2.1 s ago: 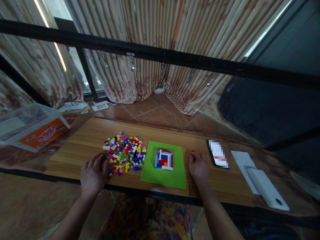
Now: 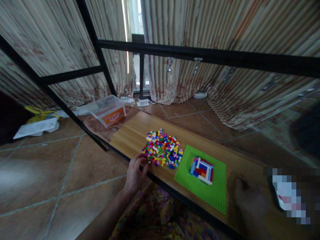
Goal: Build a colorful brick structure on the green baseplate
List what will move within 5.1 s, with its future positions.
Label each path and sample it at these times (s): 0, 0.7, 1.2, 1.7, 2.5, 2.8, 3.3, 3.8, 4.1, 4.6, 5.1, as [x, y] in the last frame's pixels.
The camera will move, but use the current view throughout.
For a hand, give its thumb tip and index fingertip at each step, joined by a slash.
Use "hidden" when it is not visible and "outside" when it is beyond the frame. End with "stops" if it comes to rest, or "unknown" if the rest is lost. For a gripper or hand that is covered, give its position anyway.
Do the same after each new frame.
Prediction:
small white brick: [142, 167] [145, 169] [171, 166] [198, 163] hidden hidden hidden hidden hidden hidden hidden
left hand: [146, 164]/[147, 161] [151, 163]/[151, 162] [182, 168]/[186, 168] [196, 165]/[202, 161] [198, 164]/[206, 167] [198, 162]/[204, 164] [197, 169]/[202, 167] [196, 171]/[201, 169] [193, 164]/[198, 161] [180, 149]/[180, 152] [181, 150]/[183, 152]

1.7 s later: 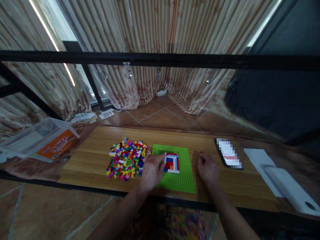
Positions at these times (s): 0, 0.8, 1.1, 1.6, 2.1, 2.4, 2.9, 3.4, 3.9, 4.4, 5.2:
left hand: [163, 163]/[167, 157] [165, 161]/[172, 161] [165, 160]/[170, 159] [166, 167]/[169, 162] [166, 169]/[170, 164] [161, 164]/[165, 158] [148, 153]/[149, 156] [148, 154]/[152, 155] [161, 161]/[165, 160] stops

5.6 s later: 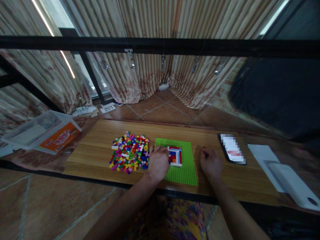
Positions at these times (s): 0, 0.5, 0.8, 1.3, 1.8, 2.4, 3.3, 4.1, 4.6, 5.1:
left hand: [165, 156]/[168, 158] [166, 155]/[170, 155] [166, 155]/[169, 156] [164, 154]/[165, 155] [165, 153]/[167, 154] [164, 155]/[167, 154] [164, 155]/[166, 155] [167, 154]/[168, 156] [165, 157]/[167, 157] [164, 163]/[167, 159]

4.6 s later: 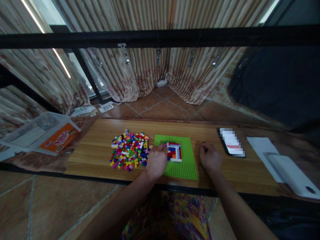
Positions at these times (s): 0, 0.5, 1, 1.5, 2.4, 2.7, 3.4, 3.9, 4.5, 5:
small dark red brick: hidden hidden hidden hidden hidden [139, 147] [141, 148] [142, 151] [158, 156] [168, 153]
left hand: [164, 153]/[166, 154] [164, 159]/[166, 155] [165, 162]/[166, 151] [153, 163]/[156, 154] [134, 150]/[135, 148] [140, 148]/[141, 151] [142, 150]/[144, 151] [142, 151]/[142, 151] [162, 157]/[163, 157] [170, 153]/[171, 156]

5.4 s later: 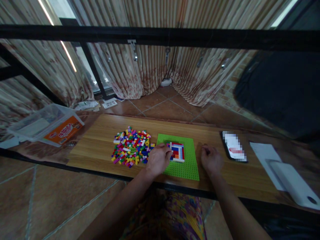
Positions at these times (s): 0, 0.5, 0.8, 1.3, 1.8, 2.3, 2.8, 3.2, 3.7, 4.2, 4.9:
left hand: [171, 152]/[172, 155] [170, 151]/[171, 152] [169, 150]/[170, 152] [169, 150]/[171, 151] [171, 157]/[171, 153] [170, 156]/[171, 154] [170, 155]/[171, 149] [170, 152]/[170, 146] [171, 152]/[168, 147] [153, 151]/[153, 146] [145, 157]/[148, 156]

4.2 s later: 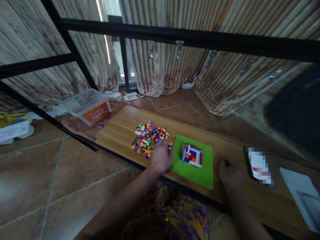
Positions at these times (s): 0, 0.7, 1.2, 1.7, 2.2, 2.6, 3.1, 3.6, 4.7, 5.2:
small blue brick: hidden hidden hidden [165, 146] [189, 156] [186, 155] [189, 156] hidden hidden [190, 153]
left hand: [172, 148]/[172, 143] [162, 152]/[165, 151] [162, 152]/[164, 152] [165, 148]/[167, 146] [187, 156]/[192, 155] [187, 159]/[190, 154] [188, 159]/[192, 154] [188, 159]/[192, 156] [188, 155]/[190, 155] [187, 156]/[190, 155]

